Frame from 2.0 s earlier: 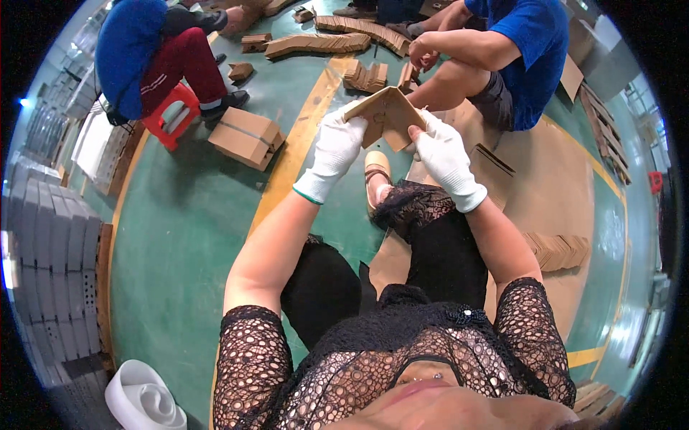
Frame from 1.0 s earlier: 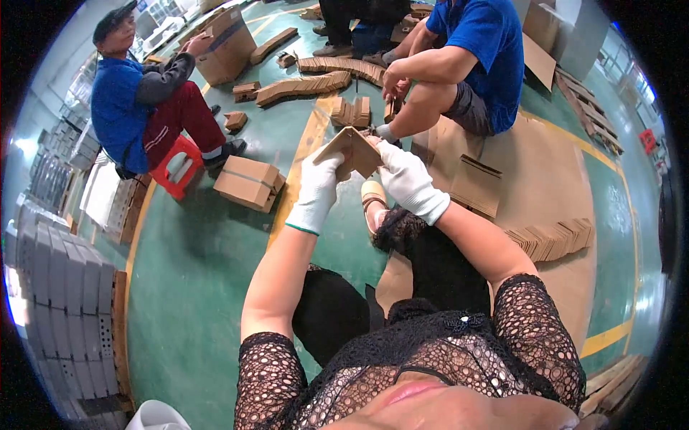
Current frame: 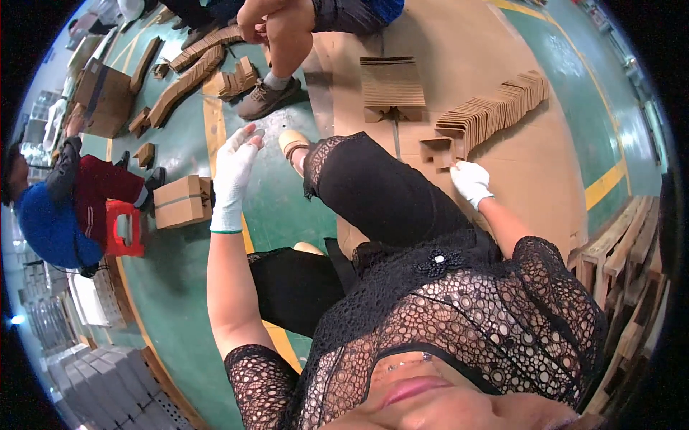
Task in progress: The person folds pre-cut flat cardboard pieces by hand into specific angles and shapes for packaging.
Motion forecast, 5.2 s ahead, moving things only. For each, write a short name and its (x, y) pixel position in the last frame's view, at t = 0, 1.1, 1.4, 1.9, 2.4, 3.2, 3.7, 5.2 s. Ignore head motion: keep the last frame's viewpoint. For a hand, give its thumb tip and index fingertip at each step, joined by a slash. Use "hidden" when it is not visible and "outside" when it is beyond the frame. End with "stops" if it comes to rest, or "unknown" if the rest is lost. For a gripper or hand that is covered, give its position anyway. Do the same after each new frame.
brown die-cut cardboard piece: (439, 152) (444, 137) (441, 129) (440, 130) hidden hidden hidden hidden
brown die-cut cardboard piece: hidden hidden hidden hidden hidden (313, 119) (254, 122) (228, 124)
right hand: (451, 166)/(457, 173) (451, 132)/(447, 110) (456, 121)/(451, 101) (449, 131)/(447, 98) (410, 134)/(401, 106) (331, 96)/(326, 91) (282, 89)/(274, 85) (260, 127)/(237, 106)

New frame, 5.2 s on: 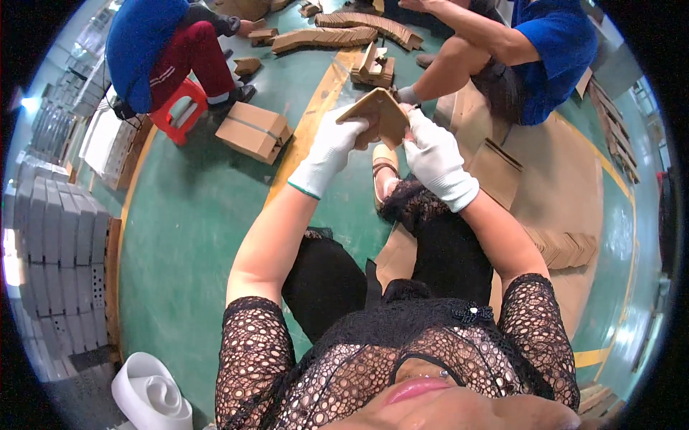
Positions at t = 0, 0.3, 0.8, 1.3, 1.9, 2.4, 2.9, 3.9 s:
brown die-cut cardboard piece: (381, 113) (382, 117) (380, 118) (413, 128) (489, 251) (502, 248) stops
left hand: (366, 121)/(372, 113) (367, 122)/(371, 115) (365, 123)/(370, 119) (395, 136)/(388, 115) (394, 156)/(391, 141) (388, 155)/(388, 142) (385, 155)/(387, 144) (383, 160)/(383, 148)
right hand: (404, 138)/(403, 107) (404, 142)/(403, 108) (402, 136)/(400, 108) (440, 145)/(447, 151) (492, 267)/(492, 276) (503, 263)/(502, 271) (508, 258)/(512, 267) (516, 244)/(517, 224)

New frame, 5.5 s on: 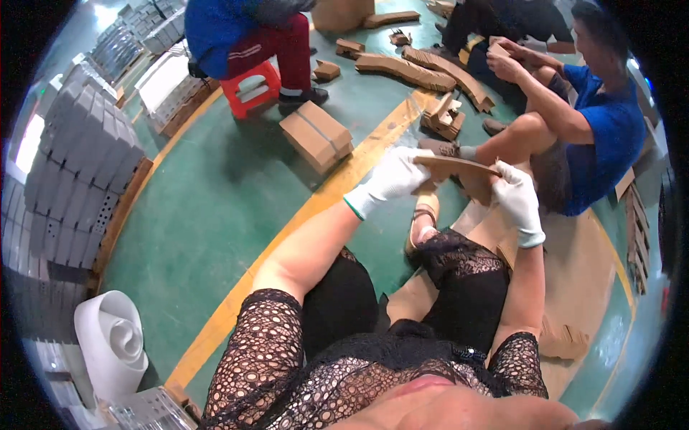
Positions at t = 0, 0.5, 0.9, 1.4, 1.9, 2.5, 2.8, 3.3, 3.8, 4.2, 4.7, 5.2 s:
brown die-cut cardboard piece: (458, 172) (445, 154) (440, 153) (471, 186) (487, 320) (498, 315) (499, 315) (499, 314) (507, 315) hidden hidden hidden
brown die-cut cardboard piece: hidden hidden hidden hidden hidden hidden hidden hidden hidden (497, 260) (455, 188) (447, 168)
left hand: (424, 170)/(435, 167) (425, 154)/(434, 146) (428, 156)/(432, 150) (444, 188)/(450, 160) (433, 191)/(436, 175) (430, 192)/(435, 181) (429, 197)/(432, 187) (428, 198)/(430, 188) (425, 206)/(425, 197) (441, 212)/(443, 199) (438, 196)/(451, 194) (428, 168)/(434, 163)
right hand: (489, 173)/(486, 168) (465, 172)/(464, 156) (459, 173)/(460, 159) (492, 213)/(493, 217) (486, 337)/(483, 342) (496, 332)/(492, 339) (496, 331)/(492, 337) (491, 336)/(487, 343) (488, 282)/(506, 261) (508, 268)/(511, 265) (485, 189)/(482, 175) (474, 182)/(469, 173)

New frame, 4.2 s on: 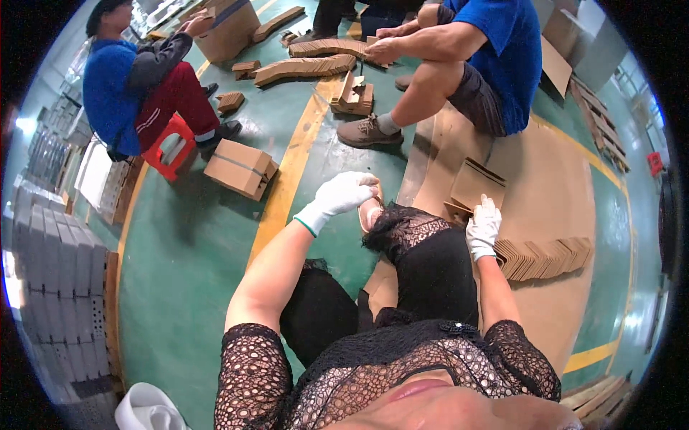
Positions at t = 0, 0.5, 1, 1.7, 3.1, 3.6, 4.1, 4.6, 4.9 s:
brown die-cut cardboard piece: (461, 211) (373, 165) (359, 149) (348, 143) (354, 147) (354, 147) (354, 150) stops
left hand: (376, 192)/(375, 177) (360, 180)/(374, 173) (340, 158)/(346, 149) (341, 156)/(345, 141) (349, 156)/(350, 145) (348, 156)/(349, 146) (344, 153)/(350, 149) (338, 158)/(341, 153) (336, 159)/(339, 150)
right hand: (476, 215)/(477, 210) (405, 153)/(396, 141) (390, 151)/(384, 144) (380, 156)/(372, 137) (383, 157)/(375, 139) (380, 159)/(374, 139) (379, 162)/(375, 143) (381, 166)/(381, 158) (379, 164)/(378, 150)

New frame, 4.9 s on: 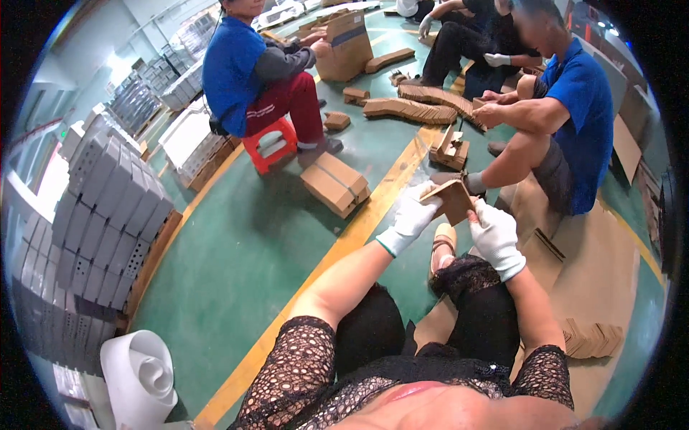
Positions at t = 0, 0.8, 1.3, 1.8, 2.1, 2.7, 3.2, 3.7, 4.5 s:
brown die-cut cardboard piece: (452, 200) (451, 202) (452, 203) (474, 188) (462, 195) (459, 198) (457, 196) (453, 198) (599, 272)
left hand: (435, 201)/(439, 194) (437, 202)/(440, 195) (436, 203)/(441, 195) (394, 158)/(419, 150) (420, 175)/(434, 182) (432, 181)/(444, 187) (450, 203)/(447, 190) (444, 203)/(446, 198) (441, 214)/(439, 206)
right hand: (471, 213)/(472, 201) (469, 219)/(468, 204) (468, 220)/(468, 203) (487, 203)/(480, 204) (480, 208)/(475, 202) (478, 211)/(473, 208) (473, 211)/(472, 203) (469, 216)/(472, 211) (599, 290)/(602, 289)

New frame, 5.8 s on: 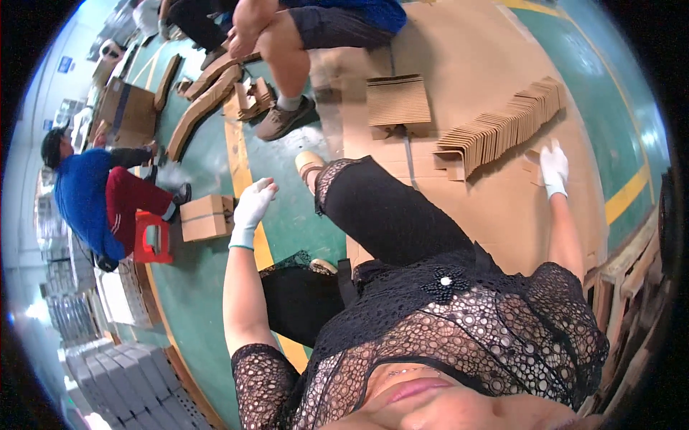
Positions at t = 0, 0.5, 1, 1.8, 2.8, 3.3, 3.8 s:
brown die-cut cardboard piece: hidden hidden (395, 121) (242, 161) (209, 168) stops
left hand: (272, 186)/(271, 180) (268, 188)/(265, 180) (269, 185)/(267, 177) (234, 183)/(236, 172) (213, 181)/(209, 166) stops
right hand: (543, 144)/(548, 139) (405, 144)/(401, 119) (411, 128)/(408, 118) (255, 126)/(250, 124) (236, 160)/(211, 148) (238, 166)/(214, 154) (233, 170)/(211, 159)

